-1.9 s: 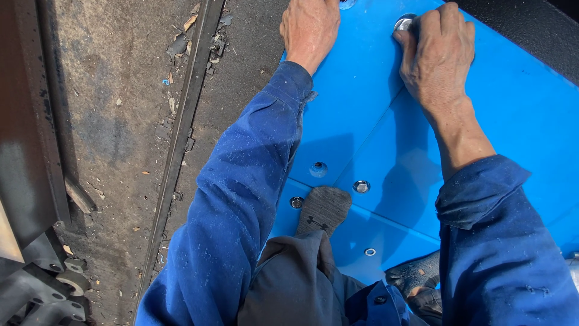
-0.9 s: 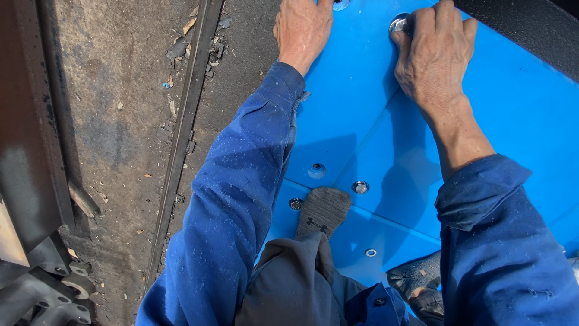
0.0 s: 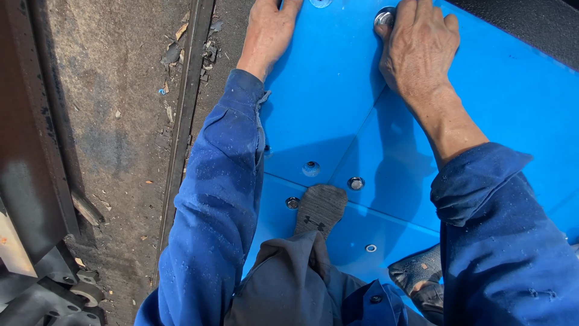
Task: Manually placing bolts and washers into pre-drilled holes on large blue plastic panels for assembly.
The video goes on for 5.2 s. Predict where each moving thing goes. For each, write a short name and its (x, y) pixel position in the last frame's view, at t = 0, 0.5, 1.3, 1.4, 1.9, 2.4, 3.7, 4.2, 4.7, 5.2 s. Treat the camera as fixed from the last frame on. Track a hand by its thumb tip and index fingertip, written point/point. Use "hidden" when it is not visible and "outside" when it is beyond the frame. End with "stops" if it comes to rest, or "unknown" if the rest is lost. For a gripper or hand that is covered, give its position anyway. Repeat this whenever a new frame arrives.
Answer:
flat metal washer: hidden hidden outside outside (486, 161) (385, 147) outside stops
flat metal washer: hidden hidden hidden hidden hidden hidden hidden hidden (284, 128) (265, 141)
flat metal washer: hidden hidden hidden hidden hidden hidden hidden hidden (403, 123) (313, 166)
flat metal washer: hidden hidden hidden hidden hidden hidden (445, 99) (435, 107) (427, 114) (415, 112)
flat metal washer: hidden hidden hidden hidden hidden hidden (450, 122) (449, 127) (448, 132) (443, 131)
left hand: outside (272, 45)/(266, 19) (279, 63)/(275, 72) (284, 65)/(276, 59) (421, 147)/(419, 149) (396, 134)/(394, 135) (332, 25)/outside (416, 108)/(441, 78) (307, 170)/(294, 135) (290, 175)/(279, 150)
right hand: (382, 29)/(404, 13) (371, 38)/(376, 37) outside outside (499, 173)/(503, 166) outside (443, 138)/(460, 124) (414, 132)/(431, 114) (388, 153)/(407, 125) (323, 193)/(318, 168)

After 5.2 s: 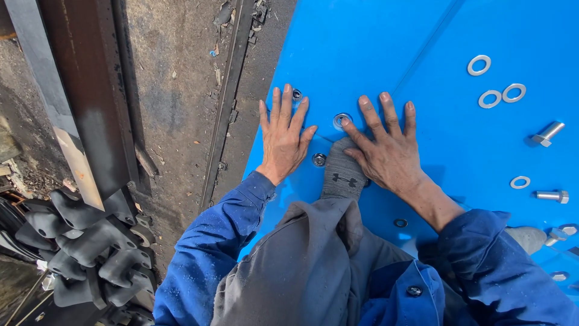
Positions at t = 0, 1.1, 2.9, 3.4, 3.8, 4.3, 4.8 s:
silver hex bolt: (547, 134) (361, 126) hidden hidden (344, 116) stops
left hand: (317, 130)/(307, 101) (280, 100)/(265, 79) (286, 82)/(271, 70) (288, 85)/(272, 71) (297, 93)/(274, 82) stops
right hand: (350, 153)/(347, 124) (355, 146)/(357, 131) (348, 138)/(350, 136) (343, 142)/(350, 136) (341, 146)/(347, 138) (341, 139)/(351, 130) (351, 139)/(346, 134)

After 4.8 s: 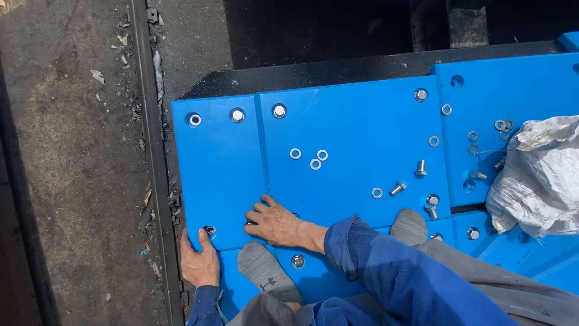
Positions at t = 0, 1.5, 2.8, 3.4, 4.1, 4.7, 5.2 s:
silver hex bolt: (421, 168) (421, 168) (328, 159) hidden hidden (191, 236) hidden
left hand: (201, 228)/(184, 228) (201, 232)/(180, 226) (188, 229)/(184, 219) (183, 236)/(183, 227) (184, 234)/(185, 226) stops
right hand: (258, 232)/(251, 231) (270, 194)/(266, 187) (340, 166)/(342, 157) (204, 236)/(192, 236) (208, 236)/(197, 236) (198, 241)/(203, 227) (198, 238)/(202, 229)

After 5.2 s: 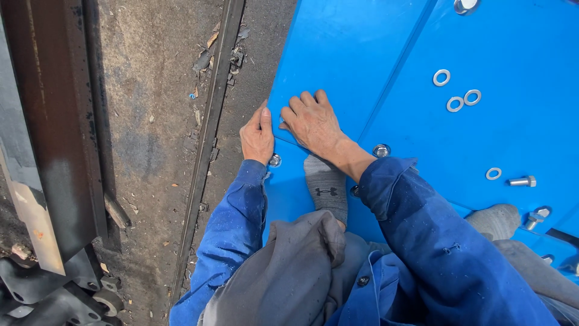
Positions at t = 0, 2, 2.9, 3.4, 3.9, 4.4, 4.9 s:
silver hex bolt: (522, 182) (522, 182) (498, 176) (494, 90) outside outside outside
flat metal washer: (441, 78) (441, 78) (377, 13) hidden hidden hidden outside
left hand: (266, 108)/(266, 100) (384, 90)/(389, 66) (383, 24)/(387, 4) outside outside outside outside
right hand: (281, 124)/(288, 117) (518, 193)/(533, 176) (512, 187)/(506, 167) (493, 98)/(514, 90) outside outside outside

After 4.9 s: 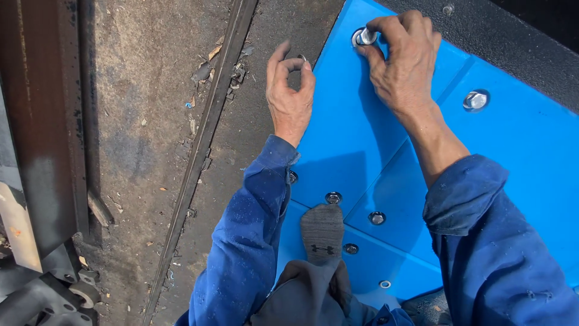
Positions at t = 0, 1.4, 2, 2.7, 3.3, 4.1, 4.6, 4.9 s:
silver hex bolt: (366, 36) (360, 44) (360, 45) (355, 45) (361, 38) (360, 42) stops
flat metal washer: (303, 60) (303, 69) (304, 70) (305, 72) (304, 72) (300, 72) (303, 75) (328, 70)
left hand: (309, 67)/(305, 67) (310, 75)/(304, 73) (311, 76)/(305, 74) (313, 79)/(307, 77) (313, 78)/(307, 77) (309, 77)/(304, 75) (309, 81)/(304, 79) (318, 78)/(311, 79)
right hand: (366, 51)/(376, 33) (369, 46)/(369, 38) (376, 54)/(374, 43) (364, 49)/(376, 43) (355, 51)/(381, 41) (360, 52)/(358, 35) (361, 54)/(372, 43) (379, 49)/(380, 35)

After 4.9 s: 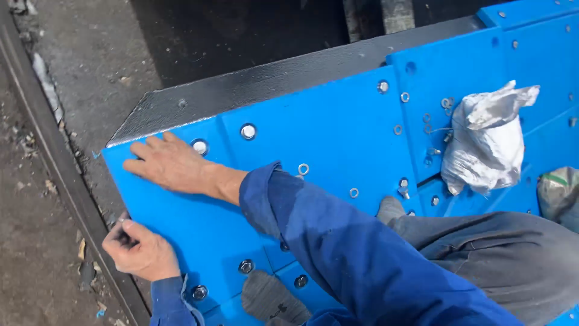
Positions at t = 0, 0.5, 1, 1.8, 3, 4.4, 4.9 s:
silver hex bolt: (404, 192) (404, 192) (407, 192) (413, 193) (435, 205) hidden hidden
flat metal washer: (121, 218) (120, 229) (129, 226) (324, 227) (397, 233) (418, 202) (425, 195)
narrow blue plastic panel: hidden (473, 218) (473, 218) (473, 218) hidden (447, 246) (436, 259)
left hand: (125, 225)/(126, 228) (136, 221)/(136, 222) (140, 225)/(129, 228) (327, 233)/(325, 229) (401, 226)/(390, 219) (420, 203)/(416, 200) (426, 199)/(423, 192)
right hand: (142, 176)/(132, 169) (144, 180)/(149, 177) (224, 169)/(219, 152) (417, 186)/(418, 180) (437, 191)/(438, 192) (440, 290)/(445, 286) (426, 318)/(437, 302)

